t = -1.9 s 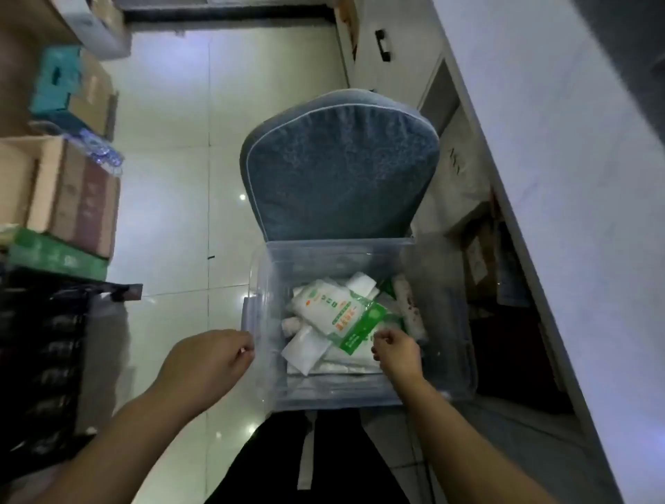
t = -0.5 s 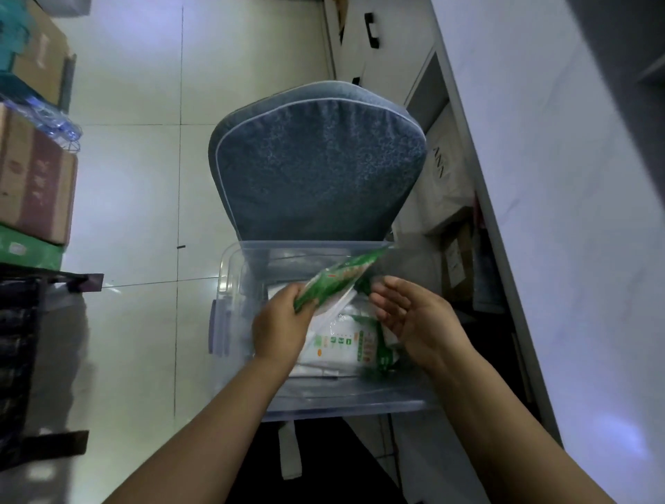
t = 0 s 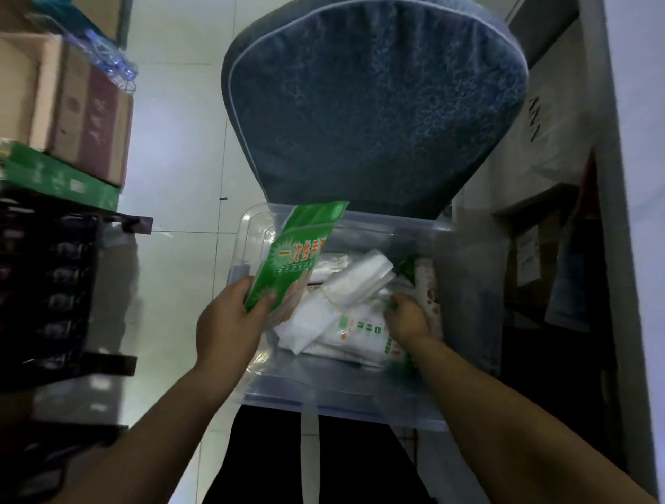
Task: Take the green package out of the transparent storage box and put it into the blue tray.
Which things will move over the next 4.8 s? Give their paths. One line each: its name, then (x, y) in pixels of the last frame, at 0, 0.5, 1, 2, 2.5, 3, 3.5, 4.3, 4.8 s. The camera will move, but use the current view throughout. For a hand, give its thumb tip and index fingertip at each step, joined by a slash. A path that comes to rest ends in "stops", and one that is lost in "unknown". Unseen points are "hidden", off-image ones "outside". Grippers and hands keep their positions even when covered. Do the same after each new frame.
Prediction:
green disposable glove package: (292, 264) (292, 249) (280, 262) outside hidden hidden hidden hidden hidden
green disposable glove package: (364, 333) (373, 340) (431, 367) outside hidden hidden hidden hidden hidden
left hand: (270, 291)/(266, 294) (267, 282)/(264, 286) (238, 286)/(226, 301) outside unknown
right hand: (390, 308)/(387, 303) (394, 328)/(392, 334) (469, 387)/(469, 376) unknown

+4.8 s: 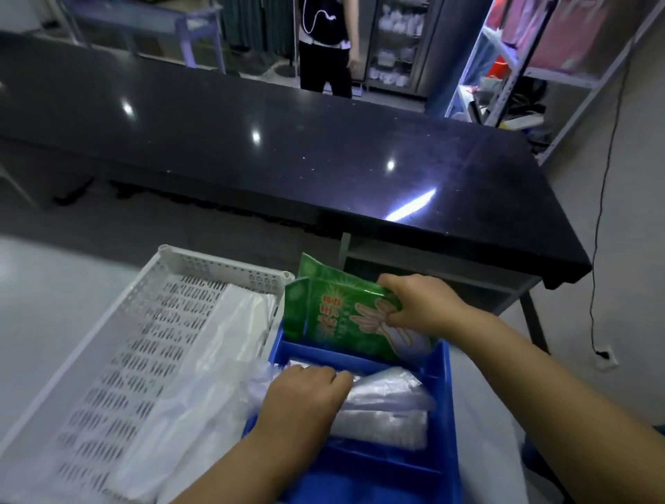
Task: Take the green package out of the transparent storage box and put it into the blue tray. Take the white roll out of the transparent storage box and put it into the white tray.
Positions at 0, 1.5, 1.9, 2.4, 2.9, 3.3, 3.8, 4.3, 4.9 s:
green disposable glove package: (353, 320) (364, 312) (364, 312) (364, 312) (364, 312) (364, 312) (364, 312) (364, 312) hidden
thin bundle of clear plastic gloves: (348, 389) (374, 328) (386, 283) (368, 344) (366, 348) (354, 354) (354, 354) (354, 354) hidden
left hand: (318, 420)/(332, 407) (362, 337)/(360, 325) (349, 280)/(354, 274) (342, 344)/(350, 320) (331, 331)/(337, 331) (317, 345)/(325, 342) (283, 356)/(295, 346) outside unknown
right hand: (384, 320)/(380, 296) (387, 341)/(373, 316) (423, 277)/(426, 277) (408, 367)/(400, 352) (391, 348)/(390, 335) (388, 350)/(391, 338) (369, 343)/(376, 349) (100, 490)/(128, 471) outside

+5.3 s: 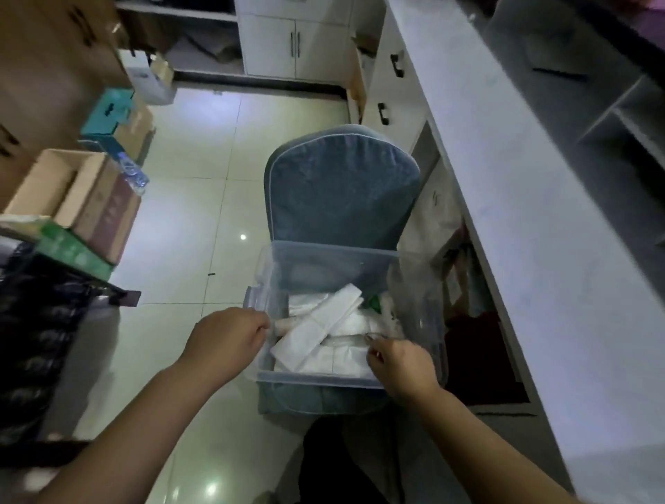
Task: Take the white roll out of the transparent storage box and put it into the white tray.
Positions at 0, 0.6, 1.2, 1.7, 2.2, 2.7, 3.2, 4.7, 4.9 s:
rubber-banded white bag roll: (317, 326) (316, 320) (324, 335) (321, 329) (279, 293) (256, 295) (259, 295) outside outside
rubber-banded white bag roll: (332, 361) (332, 361) (332, 361) (332, 361) (332, 361) (323, 352) (331, 326) outside outside
left hand: (267, 323)/(270, 328) (267, 298)/(270, 300) (274, 327)/(278, 320) (294, 342)/(300, 326) (265, 287)/(261, 292) (248, 291)/(241, 301) (244, 300)/(236, 306) outside outside
right hand: (372, 348)/(377, 355) (330, 309)/(318, 305) (324, 317)/(323, 314) (328, 327)/(329, 314) (357, 310)/(351, 309) (333, 354)/(333, 341) (351, 327)/(351, 326) outside outside

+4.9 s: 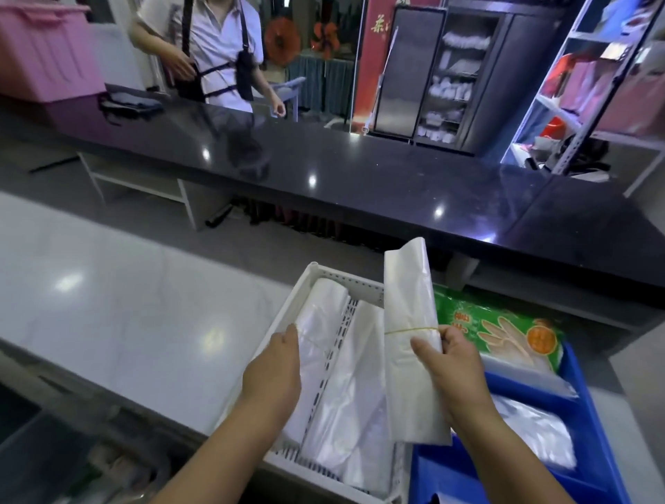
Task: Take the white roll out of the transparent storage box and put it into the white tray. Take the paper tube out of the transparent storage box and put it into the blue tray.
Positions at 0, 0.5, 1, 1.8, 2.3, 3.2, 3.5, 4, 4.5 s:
rubber-banded white bag roll: (310, 348) (302, 349) (293, 343) stops
rubber-banded white bag roll: (414, 337) (393, 330) (333, 306) (291, 329) (334, 367) (323, 359) stops
flat stack of white plastic bags: (355, 395) (355, 395) (355, 395) (369, 386) (379, 383) (366, 369) stops
left hand: (285, 360)/(291, 324) (317, 387)/(325, 347) (324, 308)/(326, 300) (291, 317)/(289, 313) (324, 349)/(330, 321) (255, 374)/(258, 348) (78, 421)/(87, 402) outside outside
right hand: (411, 337)/(418, 335) (393, 330)/(400, 329) (343, 312)/(343, 308) (354, 398)/(344, 386) (381, 393)/(366, 378) (303, 346)/(288, 338) (167, 389)/(163, 397) outside (50, 489)/(61, 481)

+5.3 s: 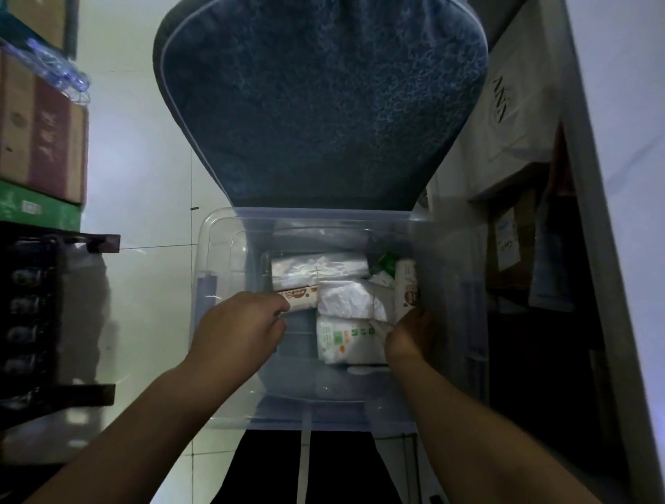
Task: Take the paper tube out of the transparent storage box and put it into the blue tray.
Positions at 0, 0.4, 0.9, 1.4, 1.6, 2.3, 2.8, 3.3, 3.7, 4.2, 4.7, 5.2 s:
printed roll with cartoon label: (405, 294) (385, 295) (255, 330) (146, 300) (146, 294) (176, 275) (549, 451) hidden hidden hidden hidden hidden
printed roll with cartoon label: (297, 298) (297, 298) (297, 298) (287, 299) (288, 302) (299, 328) outside hidden hidden outside hidden hidden
left hand: (285, 316)/(290, 301) (275, 317)/(281, 301) (217, 352)/(228, 306) (103, 353)/(85, 315) (110, 341)/(87, 309) (124, 330)/(102, 289) outside/(464, 444) unknown
right hand: (402, 328)/(418, 316) (373, 339)/(393, 318) (290, 359)/(268, 313) (290, 300)/(286, 281) (296, 296)/(292, 287) (301, 381)/(307, 338) outside unknown

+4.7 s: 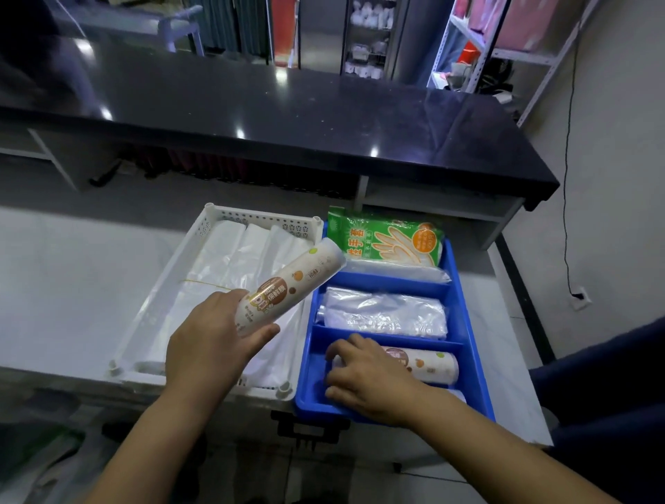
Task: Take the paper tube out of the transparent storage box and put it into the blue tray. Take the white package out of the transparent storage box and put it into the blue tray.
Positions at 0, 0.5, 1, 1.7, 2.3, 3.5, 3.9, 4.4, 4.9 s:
printed roll with cartoon label: (286, 288) (321, 287) (405, 376) (409, 399) (351, 394) hidden hidden hidden hidden
clear cling film roll: (400, 393) (392, 365) (553, 338) (525, 352) (411, 369) hidden hidden hidden hidden
left hand: (276, 331)/(251, 299) (302, 329)/(287, 293) (373, 387)/(376, 351) (386, 400)/(379, 366) (307, 311)/(310, 309) outside outside outside outside
right hand: (322, 390)/(319, 382) (378, 386)/(377, 348) (526, 327)/(601, 275) (494, 347)/(538, 292) (357, 379)/(338, 329) outside outside outside outside

